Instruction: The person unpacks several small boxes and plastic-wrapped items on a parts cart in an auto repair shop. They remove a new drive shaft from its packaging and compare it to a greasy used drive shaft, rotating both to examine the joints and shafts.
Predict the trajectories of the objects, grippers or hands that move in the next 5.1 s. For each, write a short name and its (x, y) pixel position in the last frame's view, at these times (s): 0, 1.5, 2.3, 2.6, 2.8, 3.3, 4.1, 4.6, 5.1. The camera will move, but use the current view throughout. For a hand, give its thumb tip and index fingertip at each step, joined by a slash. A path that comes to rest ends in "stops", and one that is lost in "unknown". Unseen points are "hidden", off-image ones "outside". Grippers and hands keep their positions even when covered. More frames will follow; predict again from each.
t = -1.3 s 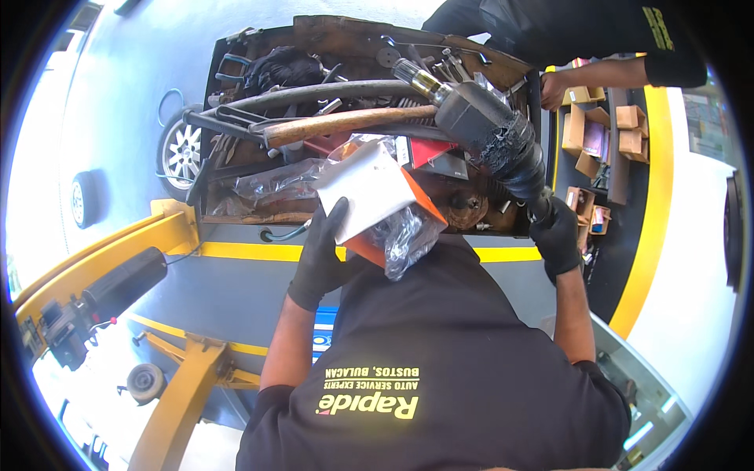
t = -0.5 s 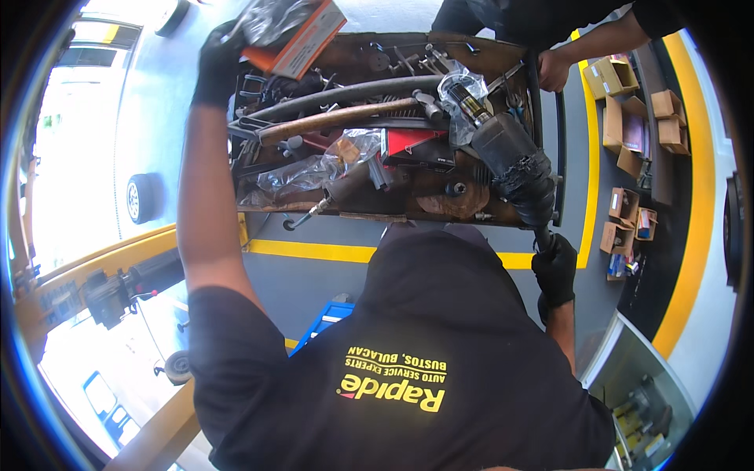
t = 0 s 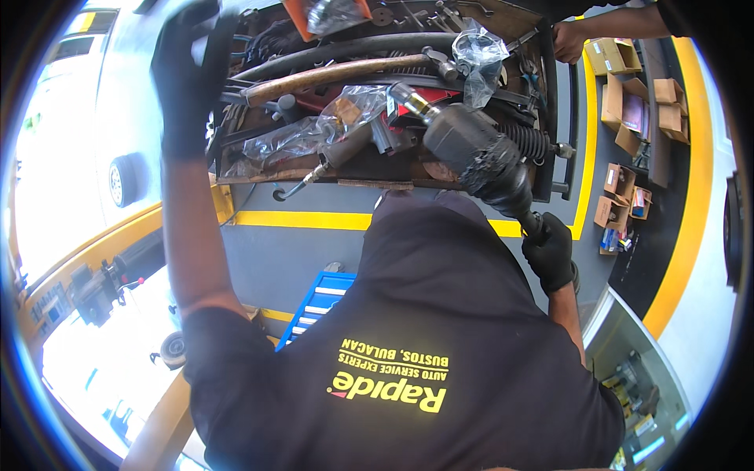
greasy black drive shaft: (524, 214) (484, 190) (480, 180) (484, 175) (483, 174) (482, 173) (483, 175) (485, 174) (496, 183)
black joint housing with splined stub: (455, 134) (390, 175) (396, 172) (401, 169) (403, 168) (405, 168) (400, 174) (400, 173) (405, 186)
left hand: (223, 28)/(213, 15) (326, 164)/(326, 152) (335, 163)/(342, 172) (339, 164)/(343, 174) (340, 165)/(346, 172) (350, 164)/(348, 162) (344, 171)/(347, 154) (349, 169)/(348, 164) (327, 170)/(332, 186)
right hand: (532, 233)/(537, 231) (511, 192)/(515, 190) (504, 181)/(504, 172) (506, 179)/(506, 167) (506, 179)/(505, 166) (489, 182)/(494, 171) (490, 184)/(498, 173) (488, 183)/(497, 172) (495, 187)/(506, 178)

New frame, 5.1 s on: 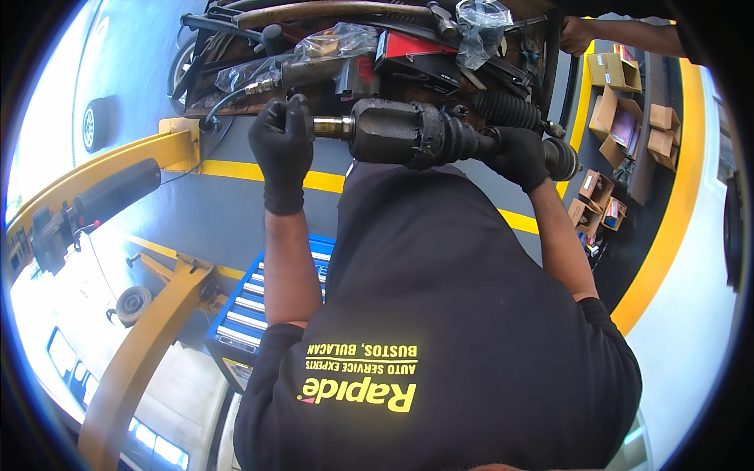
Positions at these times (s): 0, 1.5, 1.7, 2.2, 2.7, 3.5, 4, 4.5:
black joint housing with splined stub: (382, 131) (396, 120) (395, 119) (383, 128) (381, 123) (378, 120) (372, 120) (379, 117)
left hand: (300, 99)/(302, 118) (326, 91)/(324, 87) (322, 88)/(325, 99) (316, 103)/(320, 112) (323, 104)/(321, 114) (322, 97)/(314, 102) stops
right hand: (477, 152)/(489, 145) (468, 148)/(485, 140) (472, 143)/(483, 141) (473, 149)/(480, 142) (469, 146)/(478, 139) (480, 146)/(488, 114) (429, 146)/(430, 116) (433, 143)/(438, 120)

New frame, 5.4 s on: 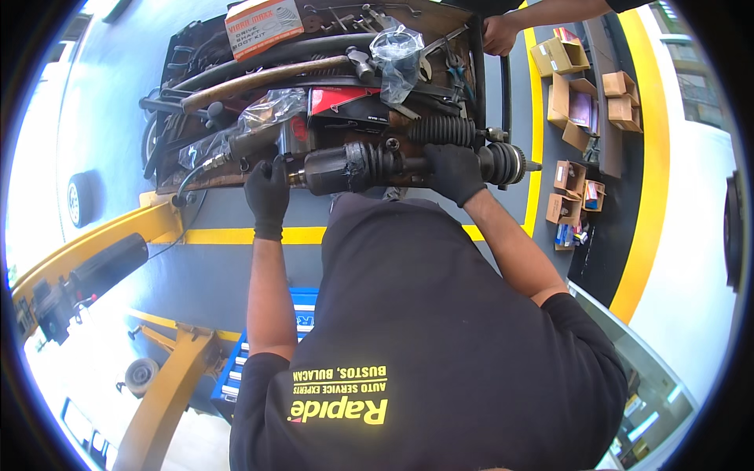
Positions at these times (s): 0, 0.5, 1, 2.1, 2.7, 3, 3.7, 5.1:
greasy black drive shaft: (415, 166) (420, 139) (484, 180) (561, 198) (546, 183) (573, 211) (504, 160) (511, 191)
black joint housing with splined stub: (326, 171) (220, 89) outside (644, 92) (660, 115) (678, 146) (643, 107) (629, 129)
right hand: (424, 173)/(429, 159) (412, 141)/(425, 130) (377, 128)/(381, 114) unknown

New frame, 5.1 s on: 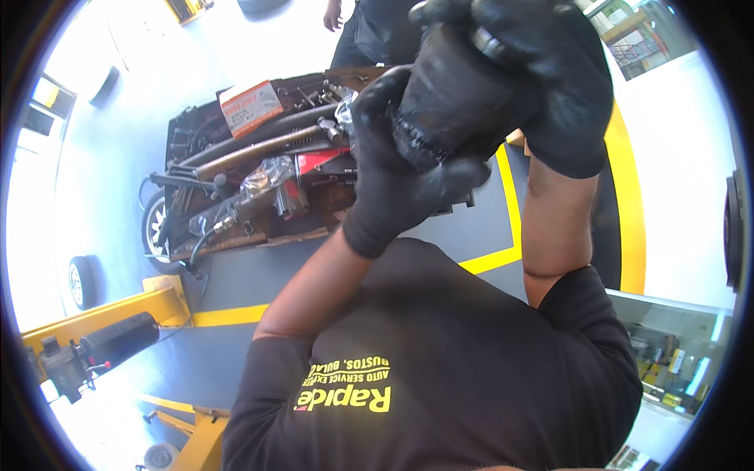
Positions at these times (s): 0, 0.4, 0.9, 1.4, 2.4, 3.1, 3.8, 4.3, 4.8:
greasy black drive shaft: (415, 147) (465, 161) (391, 149) (378, 164) (337, 239) (525, 99) (438, 130) (426, 153) (446, 139)
black joint housing with splined stub: (462, 88) (454, 96) (310, 78) (258, 121) (227, 346) (461, 79) (365, 96) (392, 92) (437, 61)
wooden-handled ball-peen hammer: (269, 146) (269, 146) (269, 146) (269, 146) (269, 146) (329, 150) (409, 161) (431, 172) (535, 147)
right hand: (468, 55)/(463, 20) (431, 10)/outside (480, 70)/(467, 47) (425, 125)/(424, 124) (388, 109)/(386, 104) (278, 153)/(270, 146) (400, 146)/(378, 138) (415, 155)/(394, 137) (529, 191)/(518, 167)

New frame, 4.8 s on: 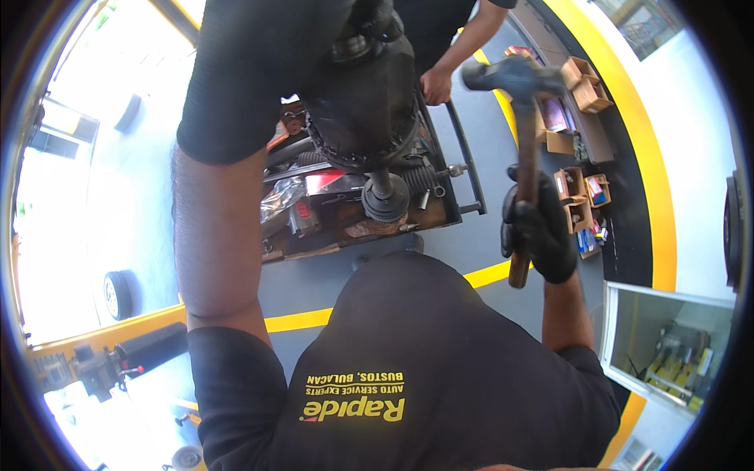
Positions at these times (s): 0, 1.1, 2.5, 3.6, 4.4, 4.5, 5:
greasy black drive shaft: (378, 177) (374, 182) (361, 162) (390, 165) (455, 159) (459, 165) (475, 160)
black joint housing with splined stub: (359, 100) (376, 104) (351, 87) (287, 133) (409, 95) (418, 94) (423, 88)
wooden-handled ball-peen hammer: (525, 153) (514, 175) (498, 169) (477, 121) (586, 103) (515, 143) (495, 138)
left hand: outside outside outside (153, 45)/(160, 11) outside outside outside
right hand: (518, 203)/(508, 177) (560, 250)/(570, 216) (528, 221)/(527, 207) (495, 181)/(498, 161) (554, 180)/(565, 149) (552, 186)/(559, 163) (518, 190)/(521, 184)

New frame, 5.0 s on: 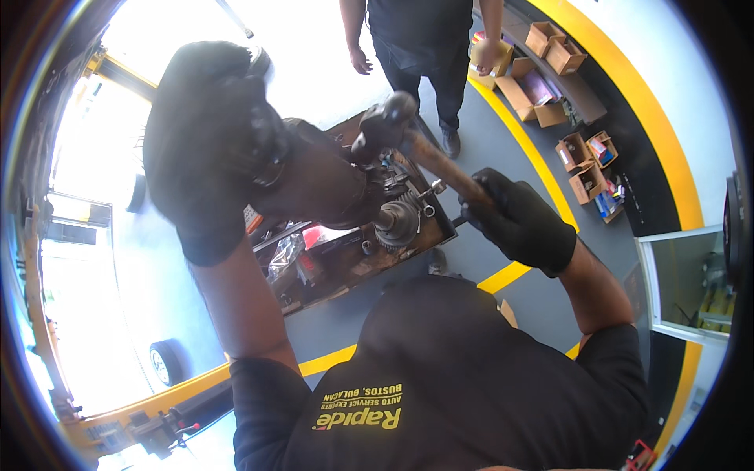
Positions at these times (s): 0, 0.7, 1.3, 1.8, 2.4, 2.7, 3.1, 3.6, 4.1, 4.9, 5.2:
greasy black drive shaft: (379, 218) (369, 208) (357, 205) (343, 218) (345, 221) (322, 254) (307, 280) (314, 271) (323, 259) (301, 211) (303, 210)
black joint housing with splined stub: (312, 174) (287, 218) (274, 214) (237, 234) (226, 248) (179, 301) (172, 354) (182, 346) (200, 316) (104, 359) (154, 314)
wooden-handled ball-peen hammer: (436, 162) (398, 168) (403, 160) stops
left hand: (209, 103)/(224, 65) (142, 216)/(158, 208) (155, 216)/(157, 158) (121, 237)/(121, 201) (119, 220)/(133, 218) (99, 285)/(105, 288) (90, 331)/(97, 335) (78, 324)/(91, 325) (109, 279)/(128, 293) (53, 352)/(52, 366) (152, 323)/(134, 316)
right hand: (470, 208)/(474, 199) (375, 158)/(375, 145) (329, 258)/(299, 209) (329, 253)/(305, 209) (345, 254)/(327, 210) (334, 267)/(322, 231) (332, 278)/(310, 245) (335, 277)/(310, 241) (341, 279)/(311, 242) (328, 238)/(310, 197) (332, 238)/(310, 195)

